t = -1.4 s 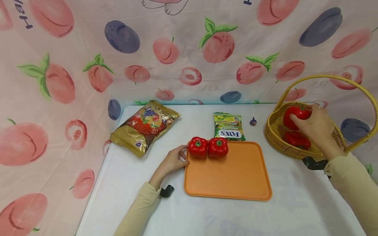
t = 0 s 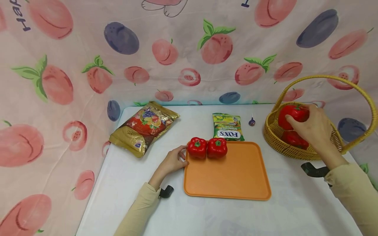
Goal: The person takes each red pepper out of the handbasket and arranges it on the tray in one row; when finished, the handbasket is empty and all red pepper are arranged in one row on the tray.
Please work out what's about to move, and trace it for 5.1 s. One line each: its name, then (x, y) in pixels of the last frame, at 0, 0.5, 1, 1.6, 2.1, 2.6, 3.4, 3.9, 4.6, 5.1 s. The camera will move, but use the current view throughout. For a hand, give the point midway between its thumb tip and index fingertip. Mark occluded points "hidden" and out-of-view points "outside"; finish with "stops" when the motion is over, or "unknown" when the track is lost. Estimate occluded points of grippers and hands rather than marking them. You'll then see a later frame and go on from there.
red bell pepper: (292, 116) (290, 117) (287, 117) (282, 119) (274, 123) (268, 126) (256, 131) (250, 133) (244, 138) (241, 141)
right hand: (296, 111) (294, 111) (291, 112) (286, 114) (278, 118) (271, 122) (259, 127) (252, 131) (247, 136) (244, 139)

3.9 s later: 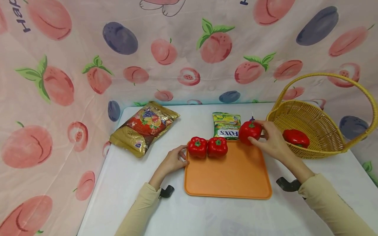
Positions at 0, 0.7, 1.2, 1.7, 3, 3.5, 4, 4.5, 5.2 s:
red bell pepper: (250, 132) (244, 138) (241, 140) (240, 143) (237, 146) stops
right hand: (252, 130) (247, 135) (244, 138) (243, 141) (240, 144) stops

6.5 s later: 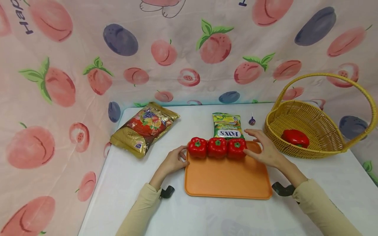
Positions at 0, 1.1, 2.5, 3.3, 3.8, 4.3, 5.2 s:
right hand: (245, 141) (250, 137) (269, 126) (279, 125) (285, 125) (289, 126) (291, 129)

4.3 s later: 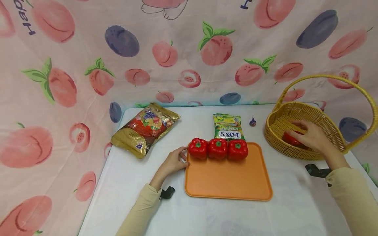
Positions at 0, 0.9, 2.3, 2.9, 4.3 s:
red bell pepper: (294, 140) (295, 140) (295, 139) (294, 135) (290, 128)
right hand: (289, 127) (292, 130) (294, 136) (297, 132) (291, 124)

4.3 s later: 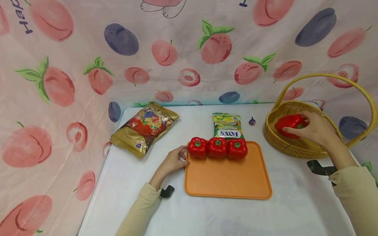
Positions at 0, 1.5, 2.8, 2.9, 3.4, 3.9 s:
red bell pepper: (290, 126) (266, 135) (257, 146) stops
right hand: (291, 123) (265, 132) (252, 146) stops

